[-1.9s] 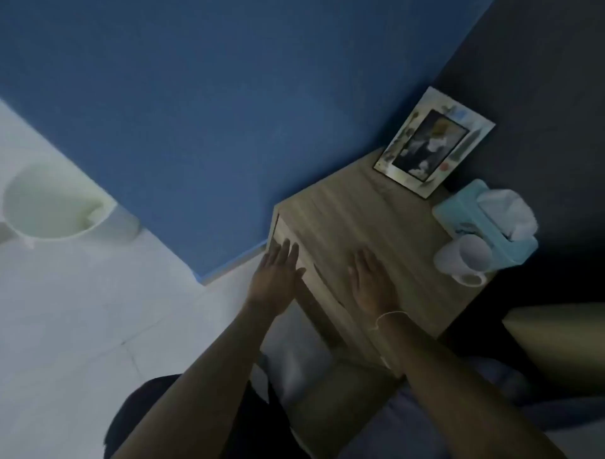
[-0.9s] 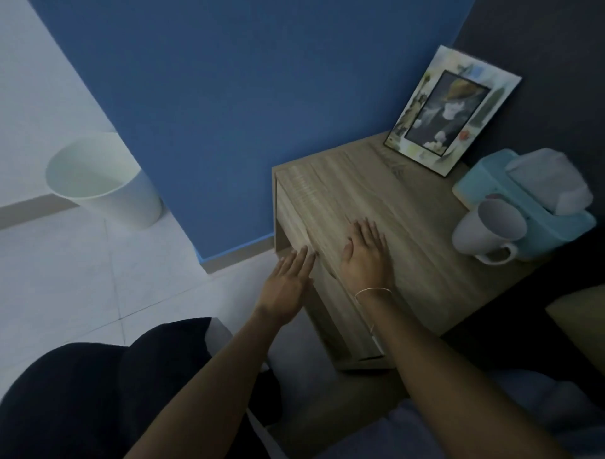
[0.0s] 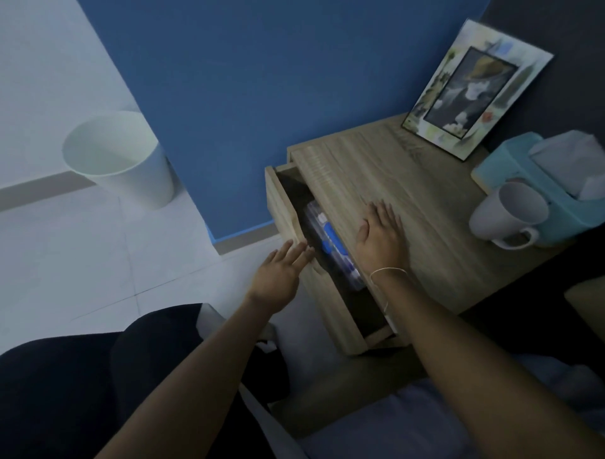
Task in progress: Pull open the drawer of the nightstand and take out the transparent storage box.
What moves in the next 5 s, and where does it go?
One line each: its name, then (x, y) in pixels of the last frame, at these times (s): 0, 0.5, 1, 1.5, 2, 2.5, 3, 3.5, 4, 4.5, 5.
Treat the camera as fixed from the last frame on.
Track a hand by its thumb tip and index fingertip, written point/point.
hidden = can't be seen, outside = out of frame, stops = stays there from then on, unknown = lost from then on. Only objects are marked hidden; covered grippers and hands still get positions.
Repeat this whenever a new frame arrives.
wooden nightstand drawer: (321, 270) (304, 274) (304, 274) (297, 278) (293, 287) stops
transparent storage box with blue handle: (335, 246) (335, 246) (335, 246) (335, 246) (335, 246) (335, 246) (280, 247) (277, 242) (268, 215) (379, 171) (400, 154)
left hand: (293, 271)/(312, 243) (281, 247)/(266, 216) (263, 242)/(254, 211) (229, 253)/(221, 221) (241, 254)/(223, 222) (277, 231)/(265, 200) (282, 222)/(271, 212) (286, 210)/(267, 206) (266, 156)/(246, 161) (337, 151)/(315, 142) (348, 174)/(340, 137)
right hand: (367, 222)/(373, 202) (367, 224)/(372, 205) (367, 223)/(371, 204) (367, 224)/(371, 205) (367, 223)/(371, 206) (290, 266)/(305, 236) (271, 308)/(321, 252) (272, 298)/(318, 244) (272, 270)/(323, 193) (377, 228)/(406, 154) (383, 213)/(421, 169)

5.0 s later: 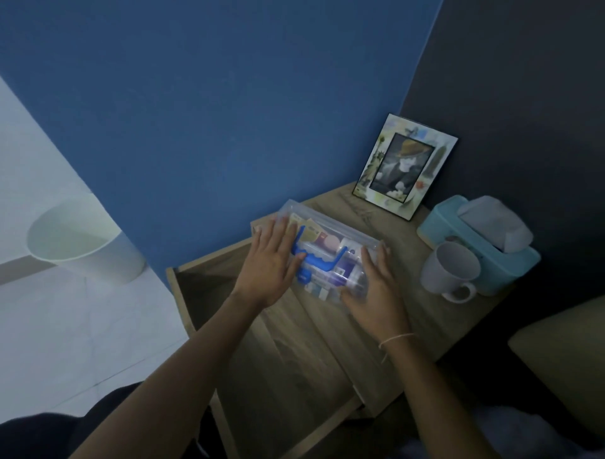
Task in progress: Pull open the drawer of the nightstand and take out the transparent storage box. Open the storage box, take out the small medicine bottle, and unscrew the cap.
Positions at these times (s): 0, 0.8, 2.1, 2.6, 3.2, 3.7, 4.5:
transparent storage box with blue handle: (326, 252) (318, 223) (324, 219) stops
left hand: (301, 251)/(291, 218) (299, 224)/(293, 197) (311, 248)/(312, 212) (303, 240)/(312, 210) (303, 237)/(313, 221) (305, 241)/(302, 237) (318, 247)/(302, 243)
right hand: (337, 284)/(365, 241) (332, 240)/(352, 215) (348, 259)/(365, 246) (348, 257)/(359, 249) (348, 257)/(363, 246) (346, 259)/(360, 249) (344, 257)/(385, 239)

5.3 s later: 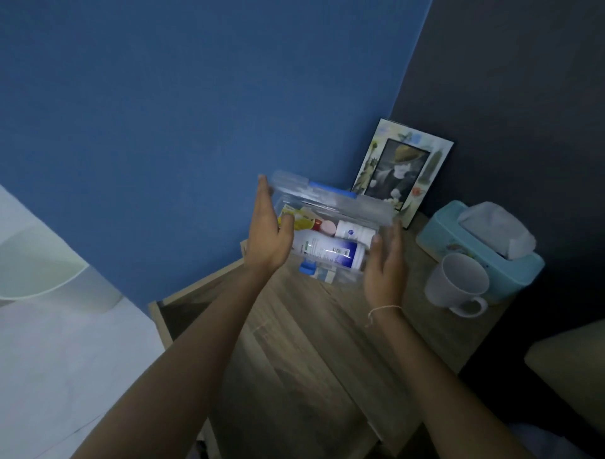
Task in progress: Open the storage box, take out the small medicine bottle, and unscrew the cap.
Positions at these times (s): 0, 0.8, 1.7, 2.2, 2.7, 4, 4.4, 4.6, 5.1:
transparent storage box with blue handle: (326, 237) (329, 239) (332, 252) (328, 248) stops
small clear medicine bottle: (327, 233) (327, 233) (327, 233) (327, 233) (327, 233) (332, 245) (329, 282) (328, 340) (328, 382)
pink bottle cap: (328, 227) (328, 227) (328, 227) (328, 227) (328, 227) (340, 241) (340, 285) (340, 356) (334, 418)
left hand: (285, 214)/(261, 179) (294, 214)/(275, 192) (295, 227)/(285, 202) (284, 265)/(270, 228) (284, 276)/(276, 246) (335, 244)/(332, 234) (341, 284)/(338, 261) (342, 346)/(329, 324) (337, 402)/(326, 373)
right hand: (377, 234)/(395, 215) (357, 219)/(387, 204) (356, 230)/(387, 222) (354, 253)/(377, 232) (372, 316)/(395, 295) (373, 295)/(380, 270) (356, 316)/(382, 278) (326, 360)/(345, 311) (320, 402)/(329, 383)

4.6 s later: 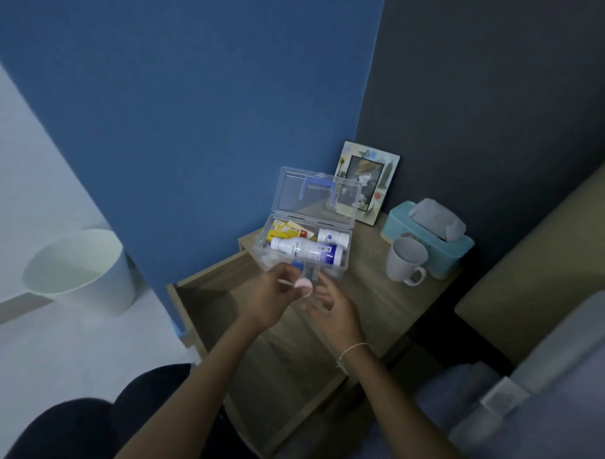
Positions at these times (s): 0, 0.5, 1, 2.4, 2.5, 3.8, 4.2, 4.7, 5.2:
small clear medicine bottle: (302, 292) (301, 316) (309, 318) (329, 315) (331, 313) (340, 316) (342, 313) stops
pink bottle cap: (303, 287) (299, 308) (306, 309) hidden hidden (321, 304) (322, 305) (322, 303) hidden
left hand: (308, 289)/(300, 278) (303, 321)/(297, 306) (312, 315)/(302, 306) (327, 294)/(305, 299) (327, 289)/(316, 291) (323, 310)/(320, 292) (323, 308)/(321, 295) (320, 309)/(319, 292) (350, 297)/(347, 261)
right hand: (300, 306)/(313, 271) (294, 327)/(297, 309) (297, 326)/(304, 313) (313, 318)/(322, 303) (319, 314)/(326, 307) (331, 317)/(340, 306) (335, 313)/(343, 306) (332, 312)/(350, 297) (396, 273)/(434, 263)

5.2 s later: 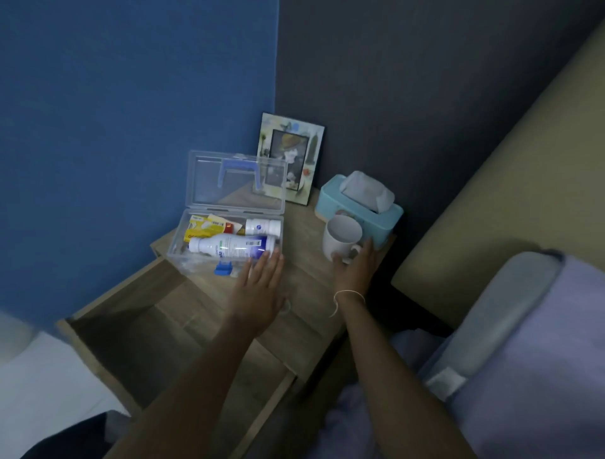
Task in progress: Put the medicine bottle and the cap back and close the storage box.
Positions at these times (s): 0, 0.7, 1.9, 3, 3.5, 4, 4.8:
white ceramic mug: (342, 238) (328, 256) (315, 280) (305, 282) stops
left hand: (288, 292)/(280, 253) (284, 290)/(282, 252) (275, 291)/(276, 249) (203, 196)/(181, 185) (152, 166)/(177, 176) (192, 235)/(174, 217) (194, 244)/(168, 223)
right hand: (333, 255)/(368, 239) (326, 270)/(334, 263) (312, 294)/(337, 279) (257, 194)/(287, 185) (299, 174)/(282, 183) (241, 238)/(256, 224) (239, 240)/(265, 212)

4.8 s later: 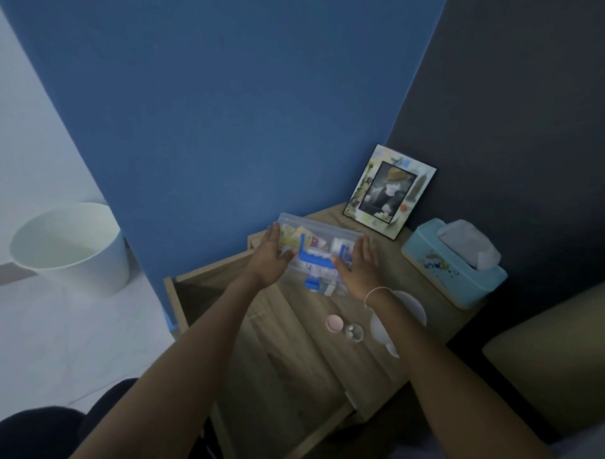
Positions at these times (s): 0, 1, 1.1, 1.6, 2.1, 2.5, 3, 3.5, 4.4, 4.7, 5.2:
left hand: (294, 247)/(275, 223) (306, 272)/(304, 244) (307, 272)/(303, 244) (305, 272)/(300, 245) (302, 288)/(288, 252) (307, 284)/(287, 245) (296, 278)/(279, 239) (307, 282)/(280, 239) (300, 284)/(280, 242) (283, 261)/(265, 228) (279, 233)/(278, 229)
right hand: (332, 256)/(361, 236) (330, 259)/(360, 238) (330, 259)/(361, 239) (324, 270)/(360, 240) (314, 278)/(358, 239) (318, 275)/(357, 238) (317, 275)/(356, 239) (316, 276)/(356, 240) (312, 274)/(355, 241) (332, 248)/(363, 235) (345, 246)/(356, 251)

